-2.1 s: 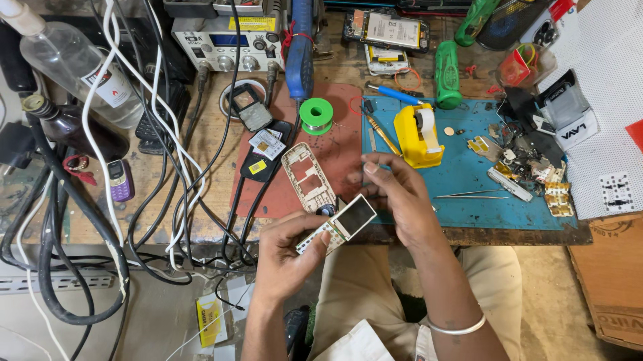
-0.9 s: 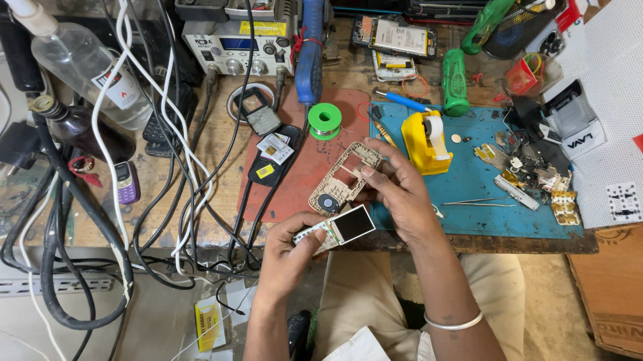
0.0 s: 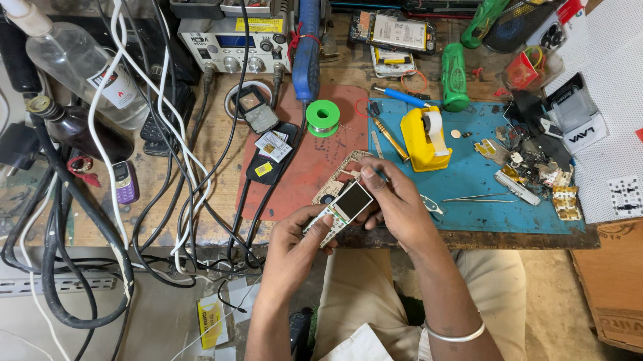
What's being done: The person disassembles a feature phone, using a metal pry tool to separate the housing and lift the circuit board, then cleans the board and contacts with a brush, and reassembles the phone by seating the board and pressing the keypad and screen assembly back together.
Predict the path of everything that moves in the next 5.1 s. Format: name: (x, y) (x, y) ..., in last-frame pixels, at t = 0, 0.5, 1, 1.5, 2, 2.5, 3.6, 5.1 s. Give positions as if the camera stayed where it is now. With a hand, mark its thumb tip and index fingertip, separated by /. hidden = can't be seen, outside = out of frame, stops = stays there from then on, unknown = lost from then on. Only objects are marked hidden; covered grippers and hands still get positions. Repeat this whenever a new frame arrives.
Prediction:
phone circuit board with screen: (339, 213) (342, 200) (341, 197) (339, 196) (338, 196) (341, 198) (342, 199) (335, 195)
white keypad dome sheet: (323, 227) (337, 217) (340, 215) (340, 213) (340, 214) (342, 215) (343, 215) (335, 215)
left hand: (328, 218)/(335, 211) (341, 223)/(341, 201) (343, 220)/(344, 198) (335, 214)/(347, 198) (330, 214)/(346, 198) (341, 216)/(349, 198) (342, 219)/(348, 197) (335, 215)/(340, 192)
right hand: (369, 171)/(359, 165) (357, 177)/(360, 147) (376, 193)/(397, 155) (360, 223)/(383, 183) (363, 223)/(386, 184) (357, 208)/(373, 177) (352, 213)/(370, 159) (343, 221)/(350, 187)

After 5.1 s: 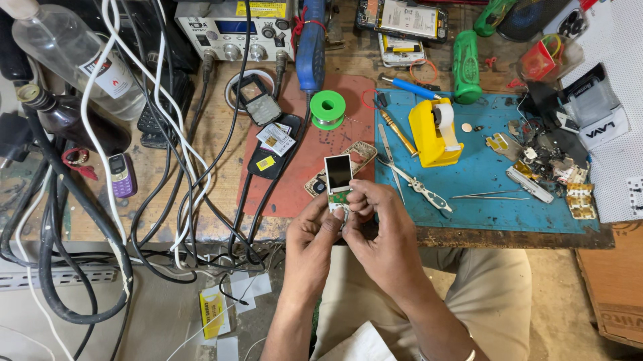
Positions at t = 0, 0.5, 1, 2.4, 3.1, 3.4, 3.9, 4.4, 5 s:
phone circuit board with screen: (340, 191) (338, 190) (335, 186) (328, 185) stops
white keypad dome sheet: (340, 212) (339, 215) (333, 216) (381, 217) (535, 217) (595, 217) outside (621, 224) (614, 213)
left hand: (340, 211)/(344, 187) (329, 207)/(343, 188) (319, 202)/(337, 183) (311, 198)/(331, 179) (313, 199)/(333, 182) (313, 197)/(333, 182) (309, 199)/(325, 182) stops
right hand: (348, 218)/(356, 183) (348, 208)/(368, 177) (347, 219)/(363, 187) (405, 223)/(442, 191) outside unknown

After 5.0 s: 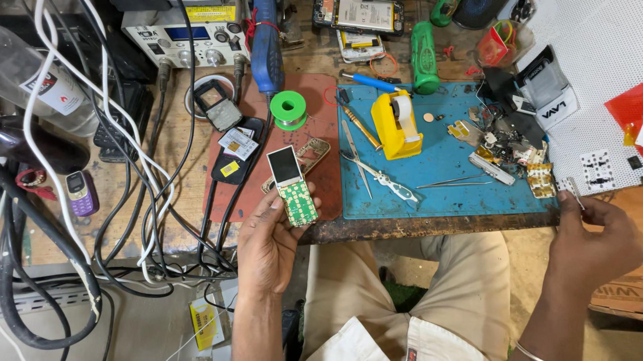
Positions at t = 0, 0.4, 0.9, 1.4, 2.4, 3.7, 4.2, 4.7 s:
white-handled cutting nippers: (383, 179) (383, 179) (383, 179) (383, 179) (370, 172) hidden (356, 141) (352, 147)
right hand: (569, 213)/(579, 215) (569, 195)/(584, 195) (569, 196)/(581, 198) (577, 212)/(601, 216) (371, 185)/(375, 175) (352, 172)/(355, 140) (350, 166)/(355, 133) (352, 165)/(360, 133)

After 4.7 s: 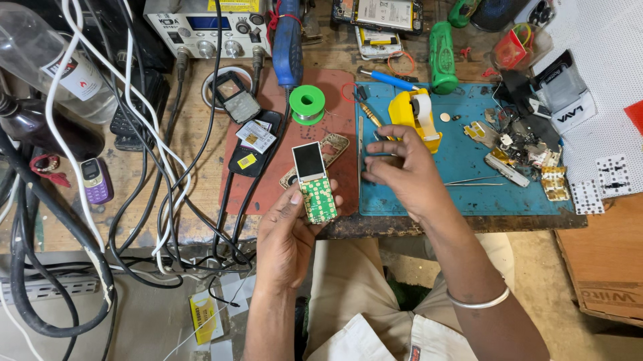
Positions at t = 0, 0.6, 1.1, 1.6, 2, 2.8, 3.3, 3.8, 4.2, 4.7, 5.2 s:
long steel tweezers: (361, 158) (358, 157) (367, 156) (384, 177) (412, 182) (406, 206) (389, 209) (394, 206) (394, 207) (396, 203) (400, 199)
left hand: (295, 194)/(316, 178) (295, 195)/(316, 178) (299, 195)/(317, 176) (306, 197)/(317, 174) (308, 197)/(319, 178) (312, 198)/(323, 180) stops
right hand: (370, 163)/(378, 132) (356, 167)/(369, 115) (364, 163)/(374, 127) (395, 187)/(382, 167) (394, 189)/(388, 177) (402, 199)/(388, 193) (360, 209)/(361, 197) (362, 207)/(362, 196) (356, 206)/(359, 197) (351, 202)/(359, 194) (354, 197)/(362, 190)

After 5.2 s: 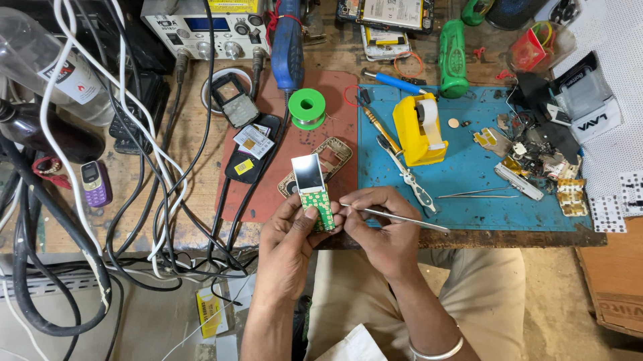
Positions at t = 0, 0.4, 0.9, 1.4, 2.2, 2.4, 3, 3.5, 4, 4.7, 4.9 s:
long steel tweezers: (396, 218) (411, 192) (406, 194) (407, 198) (403, 197) (403, 196) (404, 201) (398, 210) (396, 210) (396, 200) (396, 199)
right hand: (351, 209)/(360, 203) (373, 195)/(368, 186) (368, 197)/(364, 187) (360, 204)/(366, 191) (358, 204)/(362, 195) (357, 204)/(361, 195) (360, 206)/(367, 194) (358, 211)/(364, 201) (354, 213)/(357, 201) (351, 207)/(359, 196) (352, 207)/(360, 197)

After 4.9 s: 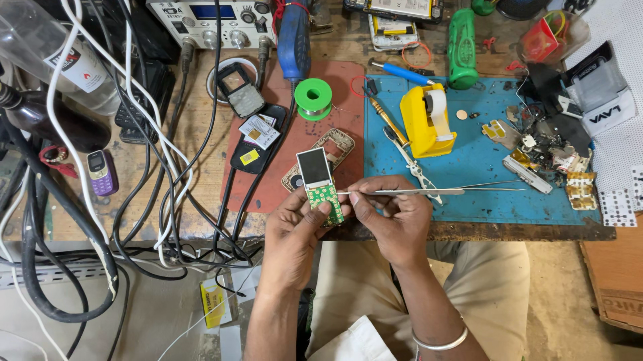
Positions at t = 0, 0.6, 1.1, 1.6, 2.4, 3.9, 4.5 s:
long steel tweezers: (402, 193) (400, 197) (403, 203) (401, 206) (395, 206) (398, 210) (398, 210)
right hand: (357, 199)/(366, 189) (353, 203)/(362, 195) (358, 218)/(365, 210) (356, 219)/(361, 212) (353, 222)/(358, 208) (354, 223)/(360, 213) (354, 226)/(360, 215)

